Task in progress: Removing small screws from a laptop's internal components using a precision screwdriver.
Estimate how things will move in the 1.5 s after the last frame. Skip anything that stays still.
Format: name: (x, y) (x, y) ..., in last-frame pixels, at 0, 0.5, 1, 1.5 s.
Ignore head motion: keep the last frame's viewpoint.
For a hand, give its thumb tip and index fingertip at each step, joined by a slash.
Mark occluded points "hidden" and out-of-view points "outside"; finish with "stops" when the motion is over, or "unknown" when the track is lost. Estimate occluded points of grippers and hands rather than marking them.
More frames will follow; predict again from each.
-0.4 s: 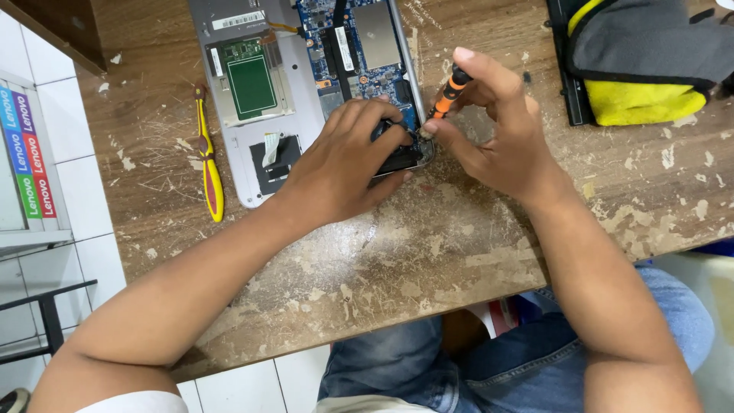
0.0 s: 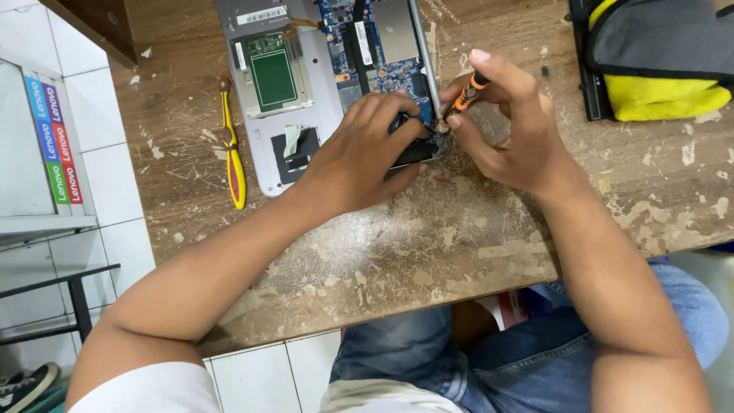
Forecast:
orange and black precision screwdriver: (464, 99) (465, 100) (509, 68) (494, 79)
left hand: (420, 169)/(416, 137) (424, 170)/(419, 137) (428, 159)/(425, 136) (434, 157)/(427, 142)
right hand: (445, 113)/(475, 60) (442, 125)/(470, 69) (485, 84)/outside (464, 97)/(544, 0)

